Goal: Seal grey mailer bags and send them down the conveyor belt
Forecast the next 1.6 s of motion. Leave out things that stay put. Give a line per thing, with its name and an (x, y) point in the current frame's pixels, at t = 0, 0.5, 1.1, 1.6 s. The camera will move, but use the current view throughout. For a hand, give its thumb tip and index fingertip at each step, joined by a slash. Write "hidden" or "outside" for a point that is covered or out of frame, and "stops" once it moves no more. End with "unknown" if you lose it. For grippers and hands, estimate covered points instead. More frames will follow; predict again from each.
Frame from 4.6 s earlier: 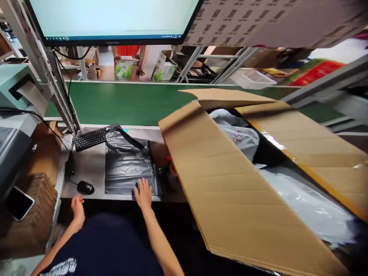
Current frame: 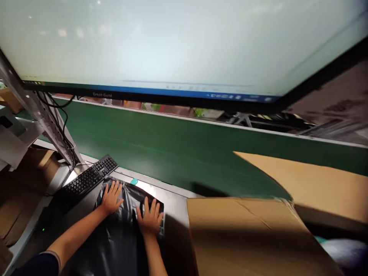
flat grey mailer bag: (122, 230) (123, 238) (121, 236) (120, 236)
left hand: (122, 199)/(122, 185) (118, 194)/(118, 182) (116, 214)/(117, 201) (112, 220)/(114, 205)
right hand: (138, 205)/(146, 198) (146, 201)/(151, 193) (130, 186)/(131, 178) (157, 212)/(168, 207)

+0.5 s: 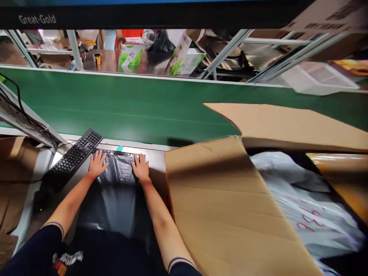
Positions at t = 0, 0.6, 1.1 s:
left hand: (106, 164)/(105, 154) (108, 181)/(106, 170) (105, 185)/(105, 174)
right hand: (132, 162)/(135, 155) (116, 154)/(116, 148) (142, 169)/(149, 163)

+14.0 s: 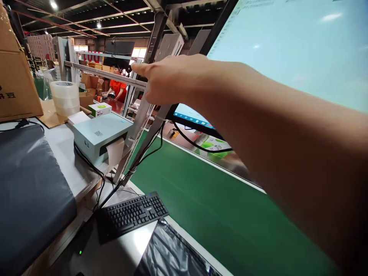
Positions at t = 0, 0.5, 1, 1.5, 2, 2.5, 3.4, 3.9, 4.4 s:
flat grey mailer bag: (170, 257) (170, 257) outside outside outside outside outside outside hidden

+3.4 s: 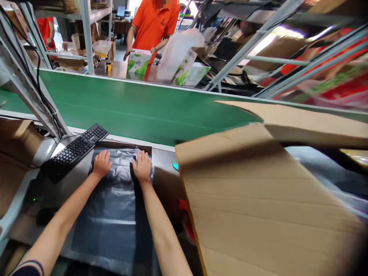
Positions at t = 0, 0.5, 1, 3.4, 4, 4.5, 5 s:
flat grey mailer bag: (115, 207) (121, 189) hidden (116, 186) (116, 195) (119, 192) (125, 183)
left hand: (112, 161)/(109, 153) (106, 180)/(101, 166) (80, 217)/(79, 198) (101, 213)/(102, 200) (108, 161)/(111, 156) (117, 150)/(117, 142) (120, 151)/(117, 142)
right hand: (133, 160)/(137, 153) (136, 194)/(146, 182) unknown

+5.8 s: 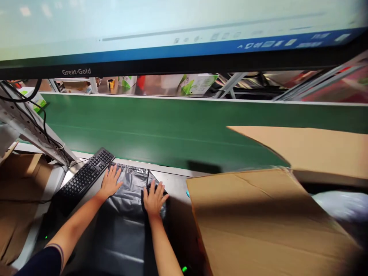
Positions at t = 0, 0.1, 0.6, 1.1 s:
flat grey mailer bag: (124, 222) (126, 221) (128, 209) (128, 209)
left hand: (121, 182)/(120, 170) (120, 188)/(119, 175) (117, 207)/(118, 192) (120, 213)/(120, 193)
right hand: (146, 188)/(153, 182) (142, 189)/(149, 181) (139, 141)/(141, 141) (126, 129)/(123, 133)

